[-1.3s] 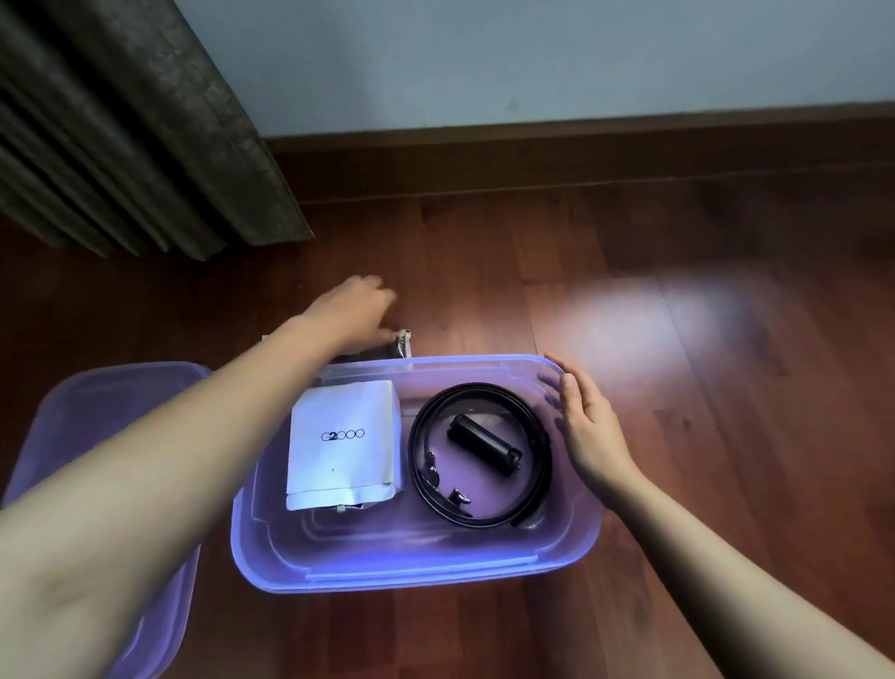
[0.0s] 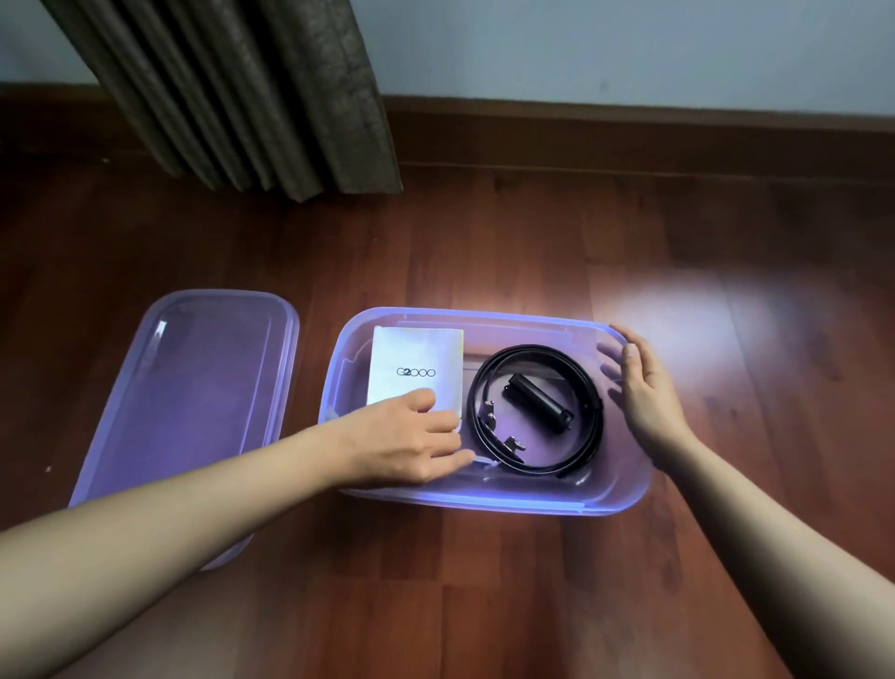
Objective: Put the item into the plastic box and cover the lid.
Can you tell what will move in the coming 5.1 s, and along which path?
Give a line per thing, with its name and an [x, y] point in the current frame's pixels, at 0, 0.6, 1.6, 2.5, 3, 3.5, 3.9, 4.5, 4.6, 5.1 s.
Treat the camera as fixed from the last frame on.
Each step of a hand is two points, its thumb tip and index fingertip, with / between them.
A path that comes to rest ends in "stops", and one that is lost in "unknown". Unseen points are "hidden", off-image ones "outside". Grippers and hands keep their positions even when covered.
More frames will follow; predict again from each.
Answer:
translucent purple lid: [193, 413] [193, 413] [208, 423] [221, 312] [481, 372] [479, 405] [477, 404] [483, 406] stops
white plastic packet: [427, 456] [415, 465] stops
left hand: [443, 433]/[467, 441] [427, 463]/[479, 414] [170, 387]/[114, 371] [116, 238]/[99, 220] [517, 283]/[501, 269] [526, 324]/[520, 305] [456, 280]/[436, 242] [359, 292]/[349, 347] [360, 292]/[356, 343] [346, 364]/[358, 408]
right hand: [631, 345]/[608, 329] [629, 343]/[607, 327] [230, 392]/[275, 340] [297, 240]/[364, 200] [636, 366]/[661, 352] [629, 424]/[649, 410] [626, 381]/[656, 360] [623, 359]/[616, 374] [622, 361]/[615, 380] [621, 393]/[608, 407]

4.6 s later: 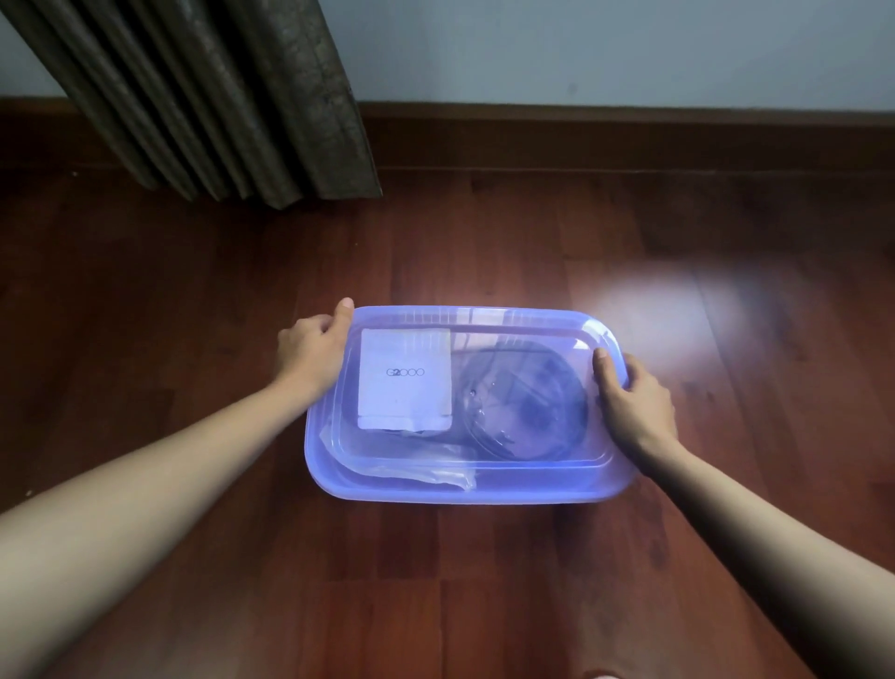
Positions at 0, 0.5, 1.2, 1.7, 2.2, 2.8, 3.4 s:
translucent purple plastic box: [470, 413] [473, 413] [334, 368] outside outside outside outside
translucent purple lid: [470, 403] [473, 404] [342, 355] outside outside outside outside
white plastic packet: [403, 468] [404, 469] [283, 433] outside outside outside outside
left hand: [343, 296]/[342, 347] [333, 368]/[347, 411] [139, 335]/[170, 396] outside outside outside outside
right hand: [601, 351]/[596, 371] [602, 382]/[591, 397] [458, 302]/[469, 325] [103, 210]/[163, 246] outside/[39, 181] [56, 220]/[128, 222] outside/[38, 262]

